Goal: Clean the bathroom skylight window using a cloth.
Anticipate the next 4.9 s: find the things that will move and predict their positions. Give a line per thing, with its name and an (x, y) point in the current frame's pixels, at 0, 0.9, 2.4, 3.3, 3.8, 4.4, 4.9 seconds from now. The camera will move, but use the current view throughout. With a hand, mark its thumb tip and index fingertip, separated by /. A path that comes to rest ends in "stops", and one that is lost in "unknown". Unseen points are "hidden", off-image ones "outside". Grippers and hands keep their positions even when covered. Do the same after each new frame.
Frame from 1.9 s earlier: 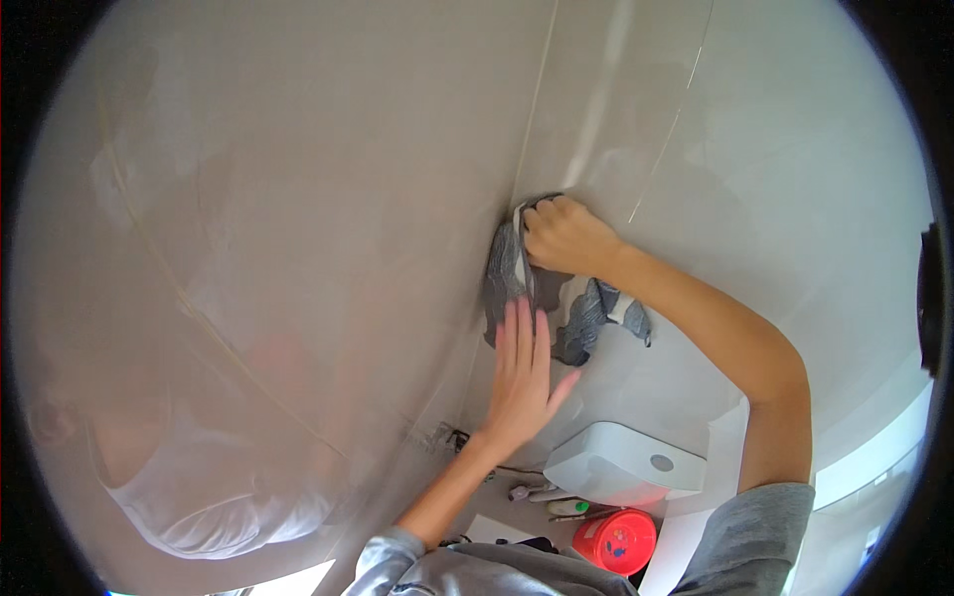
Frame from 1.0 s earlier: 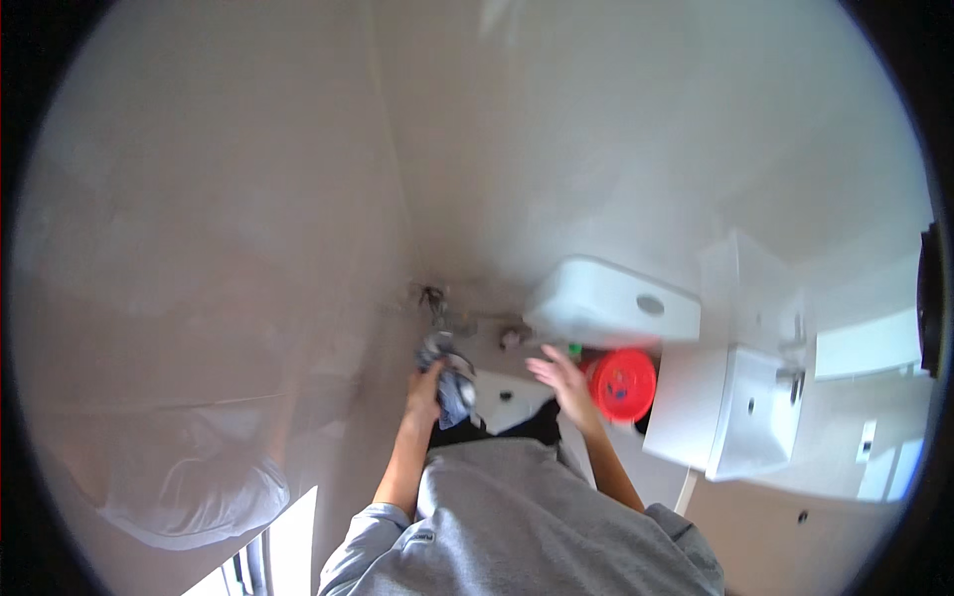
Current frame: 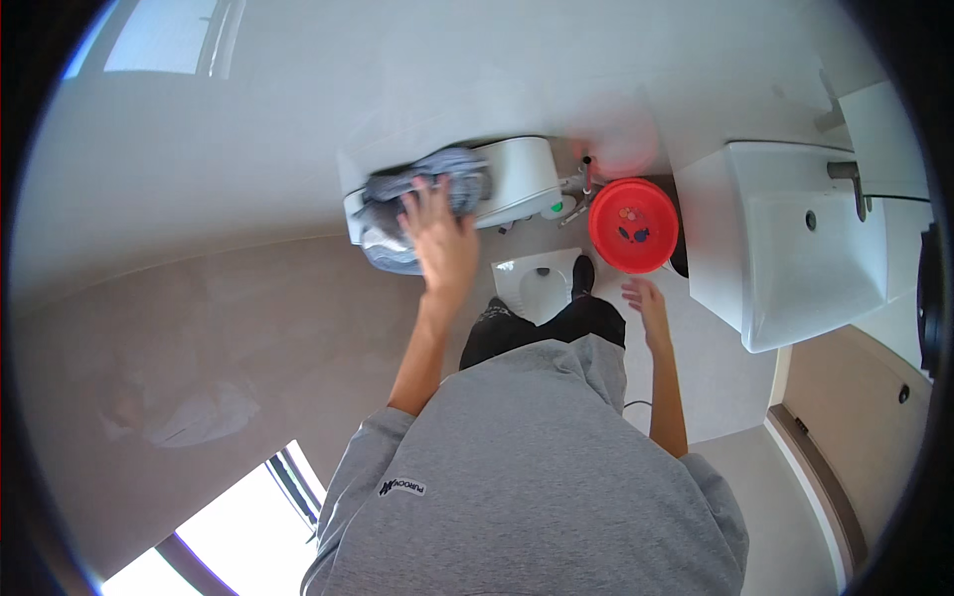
gray and white striped cloth: (422, 201) (371, 267) (365, 258) (422, 252) (456, 334) (434, 246) (442, 234)
left hand: (464, 215)/(442, 178) (374, 269)/(357, 253) (356, 262)/(359, 227) (405, 252)/(399, 241) (437, 336)/(438, 330) (408, 245)/(417, 236) (396, 225)/(413, 208)
right hand: (641, 280)/(629, 279) (661, 265)/(658, 257) (508, 220)/(552, 155) (651, 380)/(645, 393) (617, 448)/(622, 448) (569, 488)/(572, 484) (605, 475)/(604, 475)

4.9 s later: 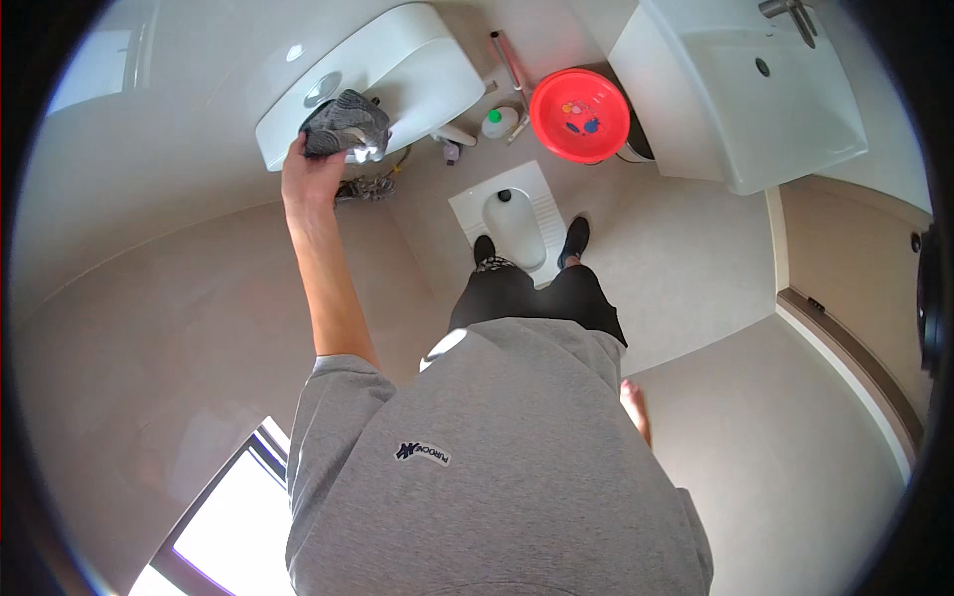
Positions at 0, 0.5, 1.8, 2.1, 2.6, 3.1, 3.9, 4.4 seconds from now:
gray and white striped cloth: (347, 127) (400, 107) (337, 167) (354, 168) (523, 80) (621, 67) (790, 76) (790, 76)
left hand: (304, 136)/(318, 117) (345, 95)/(357, 104) (321, 140)/(327, 138) (337, 169)/(338, 152) (481, 88)/(493, 65) (599, 51)/(622, 40) (670, 45)/(659, 53) (744, 46)/(749, 52)
right hand: (619, 384)/(618, 384) (728, 204)/(719, 201) (663, 78)/(662, 93) (681, 94)/(678, 109) (749, 139)/(737, 147) (766, 266)/(746, 261) (743, 337)/(731, 324) (771, 334)/(757, 323)

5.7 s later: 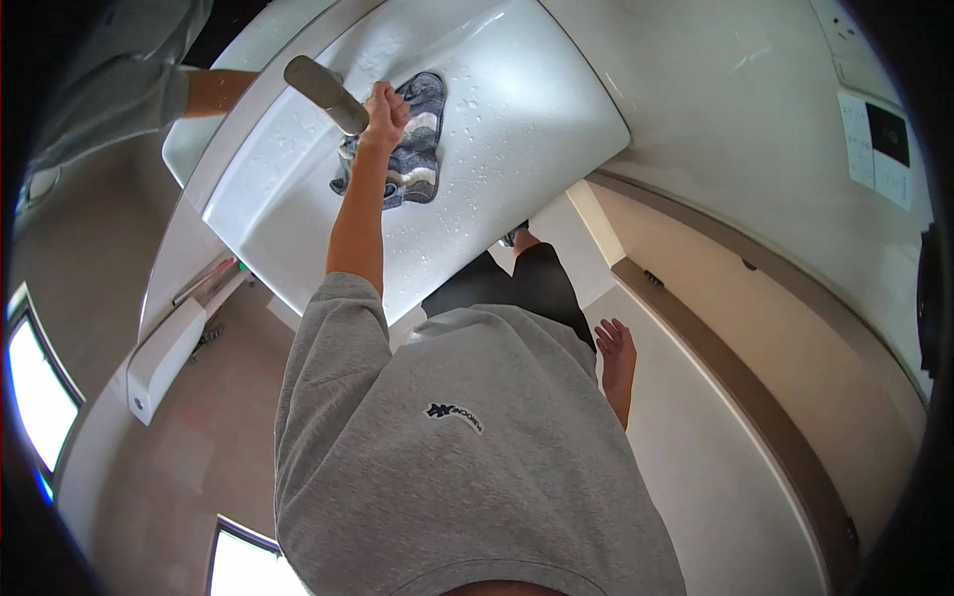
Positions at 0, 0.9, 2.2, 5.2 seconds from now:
metal faucet lever: (313, 80) (313, 80) (313, 80) (357, 66)
left hand: (386, 78)/(384, 97) (350, 157)/(351, 143) (587, 418)/(586, 413) (470, 572)/(446, 565)
right hand: (627, 328)/(612, 319) (610, 142)/(589, 146) (347, 121)/(348, 130) (384, 87)/(353, 61)

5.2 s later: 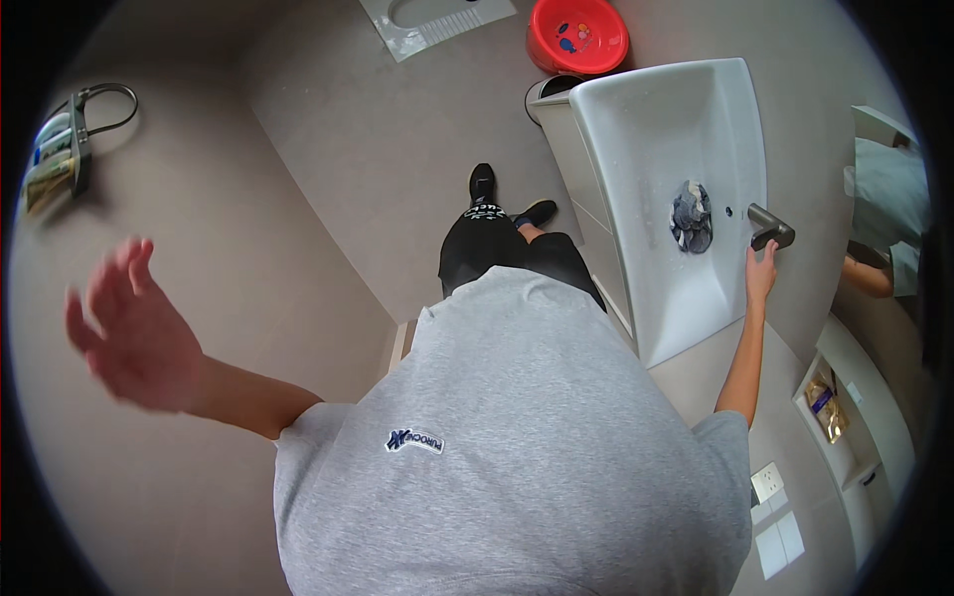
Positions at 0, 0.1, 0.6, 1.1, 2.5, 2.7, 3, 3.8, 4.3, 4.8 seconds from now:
left hand: (119, 315)/(117, 231) (165, 352)/(172, 304) (376, 223)/(373, 225) (348, 245)/(349, 248) (388, 308)/(383, 305) (388, 307)/(383, 304) (388, 306)/(383, 303) (389, 302)/(385, 298) (391, 305)/(388, 300) (390, 313)/(388, 307)
right hand: (752, 243)/(774, 234) (750, 244)/(772, 235) (755, 249)/(773, 236) (761, 239)/(789, 233) (748, 236)/(739, 208) (736, 237)/(730, 208) (719, 243)/(710, 211) (771, 257)/(752, 235) (742, 243)/(734, 241) (714, 200)/(713, 211)

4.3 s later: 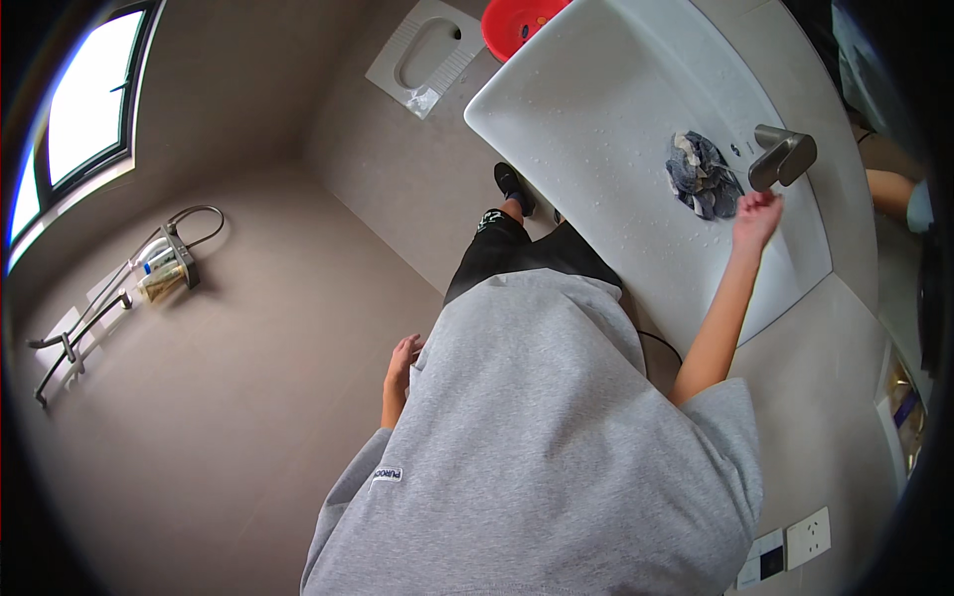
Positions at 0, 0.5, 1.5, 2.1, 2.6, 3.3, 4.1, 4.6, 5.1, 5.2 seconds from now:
right hand: (777, 191)/(764, 192) (735, 147)/(736, 161) (723, 174)/(730, 183) (752, 150)/(746, 154) (755, 167)/(743, 155) (747, 174)/(737, 161) (745, 176)/(733, 163) stops

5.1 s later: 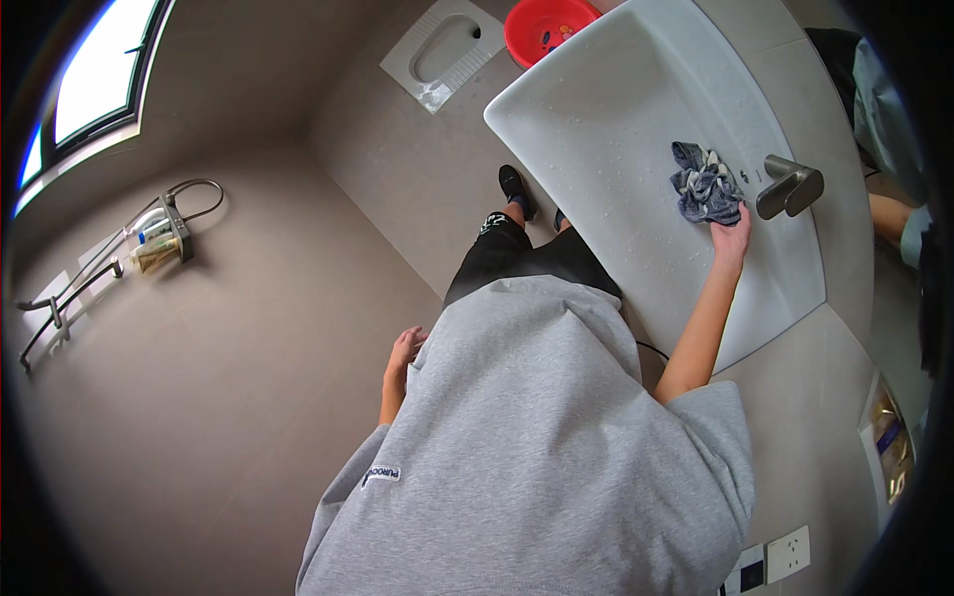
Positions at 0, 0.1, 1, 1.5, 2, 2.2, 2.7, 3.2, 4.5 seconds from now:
right hand: (742, 200)/(733, 188) (741, 200)/(732, 189) (734, 196)/(728, 186) (752, 211)/(744, 199) (740, 188)/(731, 184) (710, 196)/(703, 197) (746, 179)/(737, 173) (758, 193)/(739, 171) (816, 217)/(792, 208)

